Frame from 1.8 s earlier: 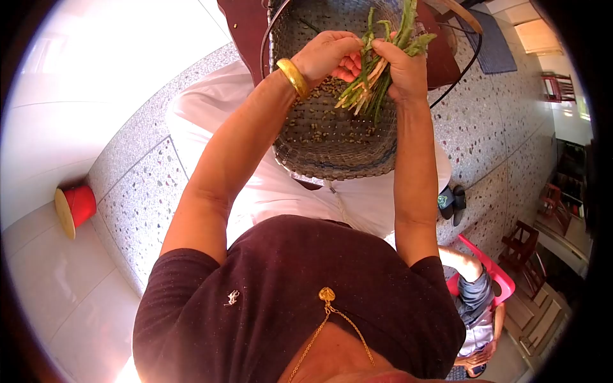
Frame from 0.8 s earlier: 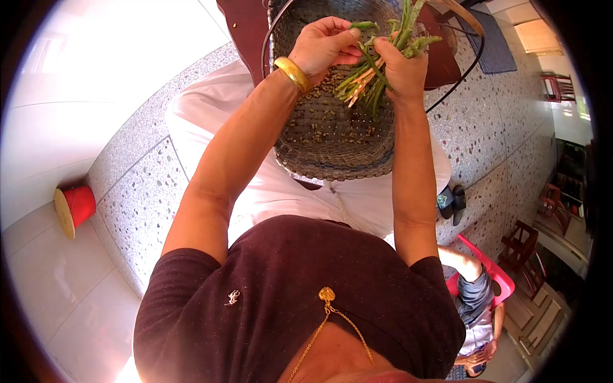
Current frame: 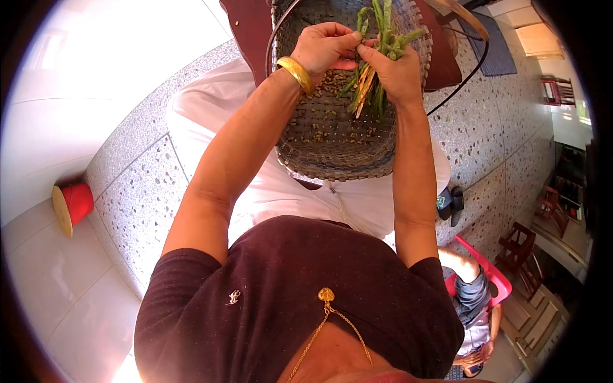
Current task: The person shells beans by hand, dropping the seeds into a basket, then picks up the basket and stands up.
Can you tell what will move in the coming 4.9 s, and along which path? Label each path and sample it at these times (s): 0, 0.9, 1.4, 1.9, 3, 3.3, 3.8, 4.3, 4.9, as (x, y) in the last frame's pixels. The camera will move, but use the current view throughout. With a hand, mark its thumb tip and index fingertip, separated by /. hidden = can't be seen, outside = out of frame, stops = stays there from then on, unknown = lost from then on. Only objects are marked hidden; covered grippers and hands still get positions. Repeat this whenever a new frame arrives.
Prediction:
bunch of green and yellow bean pods: (379, 57) (372, 60) (377, 62) (377, 63) (390, 60) (395, 65) (390, 60) stops
green bean pod: (360, 40) (357, 46) (361, 40) (365, 42) (373, 45) stops
left hand: (358, 36)/(359, 39) (355, 42)/(354, 46) (359, 38)/(361, 41) (360, 39)/(357, 43) (365, 51)/(365, 54) (369, 44)/(376, 55) (366, 50)/(359, 43) (368, 51)/(367, 53) (365, 50)/(360, 50)
right hand: (366, 47)/(367, 43) (356, 55)/(358, 47) (364, 50)/(365, 43) (362, 51)/(367, 45) (381, 46)/(385, 42) (389, 45)/(387, 40) (381, 44)/(384, 40) (379, 48)/(377, 44) (382, 42)/(385, 37)

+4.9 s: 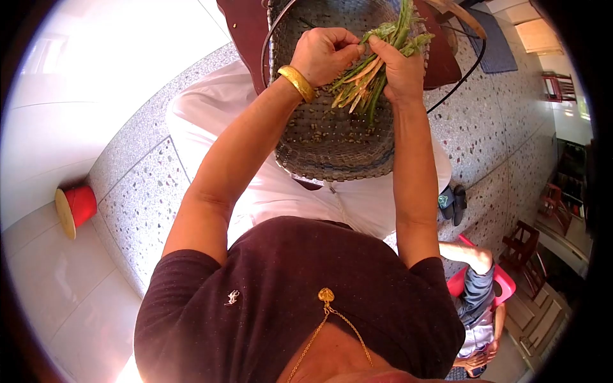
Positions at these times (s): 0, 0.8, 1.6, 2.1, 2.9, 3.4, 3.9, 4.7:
bunch of green and yellow bean pods: (386, 57) (388, 59) (379, 60) (385, 66) (381, 56) (402, 56) (408, 66) (395, 100)
left hand: (360, 49)/(355, 49) (368, 49)/(368, 54) (358, 38)/(360, 42) (363, 45)/(365, 44) (360, 45)/(362, 39) (289, 76)/(304, 78) (231, 25)/(229, 21) (247, 39)/(259, 25)
right hand: (376, 40)/(379, 35) (380, 43)/(384, 37) (365, 49)/(365, 47) (374, 48)/(375, 43) (375, 26)/(376, 22) (413, 24)/(412, 22) (428, 44)/(433, 35) (406, 75)/(409, 66)

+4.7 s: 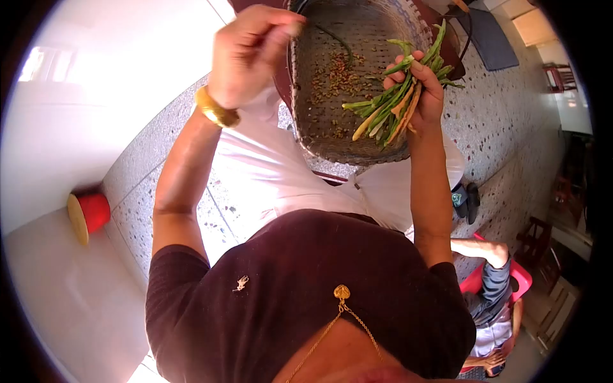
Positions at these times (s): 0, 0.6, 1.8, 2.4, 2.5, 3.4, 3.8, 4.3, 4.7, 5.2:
bunch of green and yellow bean pods: (410, 86) (411, 103) (412, 90) (410, 91) (410, 87) (389, 46) (387, 48) (390, 59) (395, 57) (390, 53)
green bean pod: (337, 38) (337, 38) (345, 32) (377, 30) (379, 26) (363, 33) (365, 39) (368, 46) (362, 62) (368, 51)
left hand: (288, 30)/(298, 19) (394, 86)/(409, 74) (336, 26)/(344, 20) (366, 35)/(366, 29) (378, 39)/(376, 32) (365, 45)/(359, 41) (364, 52)/(359, 49) (371, 54)/(366, 55) (366, 41)/(368, 53) (370, 44)/(366, 54)
right hand: (417, 64)/(419, 56) (417, 82)/(416, 69) (420, 64)/(414, 63) (412, 65)/(398, 59) (410, 64)/(398, 55) (371, 34)/(375, 33) (375, 40)/(376, 39) (378, 46)/(377, 39) (384, 49)/(383, 44) (382, 49)/(383, 46)

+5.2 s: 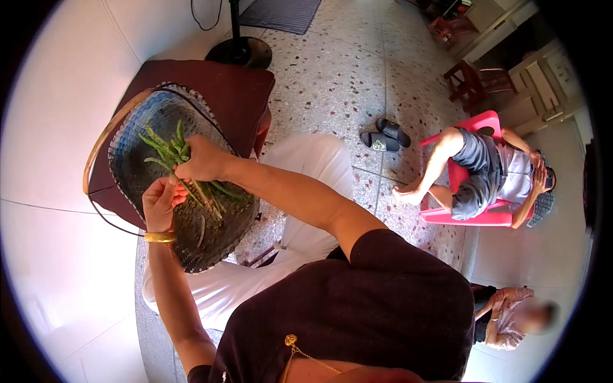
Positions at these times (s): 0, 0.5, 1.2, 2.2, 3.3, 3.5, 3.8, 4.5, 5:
bunch of green and yellow bean pods: (187, 168) (183, 167) (184, 168) (191, 159) (190, 160) (189, 165) (189, 175) (194, 178) (196, 181)
green bean pod: (178, 180) (177, 178) (176, 182) (176, 177) (164, 173) stops
left hand: (172, 178)/(179, 183) (175, 179)/(179, 183) (165, 172)/(174, 177) (177, 180)/(178, 180) (157, 181)/(168, 175) (152, 181)/(165, 179) (151, 183)/(166, 182) (159, 183)/(162, 177) (161, 183)/(163, 178)
right hand: (179, 172)/(179, 168) (179, 172)/(177, 159) (175, 176)/(175, 169) (172, 158)/(170, 149) (172, 165)/(177, 158) (171, 169)/(176, 165) (167, 174)/(170, 166) (170, 172)/(172, 170) (171, 176)/(174, 175)

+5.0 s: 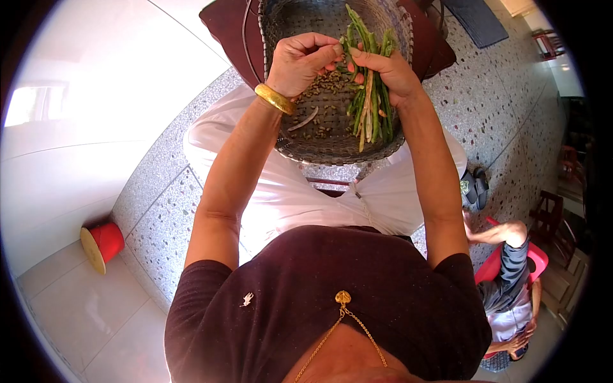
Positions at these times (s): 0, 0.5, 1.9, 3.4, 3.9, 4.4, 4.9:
bunch of green and yellow bean pods: (372, 79) (370, 82) (367, 71) (369, 63) (370, 60) (369, 65) (378, 69)
green bean pod: (344, 46) (339, 48) (332, 45) (324, 45) (325, 42) (336, 46) (335, 38)
left hand: (337, 48)/(341, 46) (335, 47)/(341, 47) (329, 40)/(332, 42) (326, 40)/(332, 45) (328, 41)/(330, 47) (337, 47)/(339, 57) (340, 43)/(345, 37)
right hand: (354, 52)/(352, 53) (352, 54)/(348, 56) (349, 58)/(349, 55) (351, 55)/(356, 54) (353, 53)/(359, 51) (353, 51)/(356, 47) (365, 46)/(365, 43)

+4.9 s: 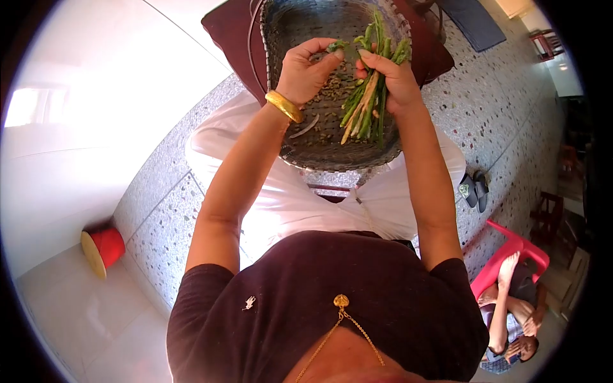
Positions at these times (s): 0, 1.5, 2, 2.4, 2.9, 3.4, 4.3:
green bean pod: (335, 47) (331, 63) (336, 52) (330, 49) (338, 60) stops
left hand: (340, 51)/(345, 45) (329, 48)/(330, 62) (343, 59)/(345, 62) (343, 60)/(343, 62) (352, 72)/(349, 72) stops
right hand: (365, 55)/(364, 51) (348, 67)/(352, 63) (360, 57)/(358, 55) (359, 55)/(362, 55) (356, 63)/(359, 57) stops

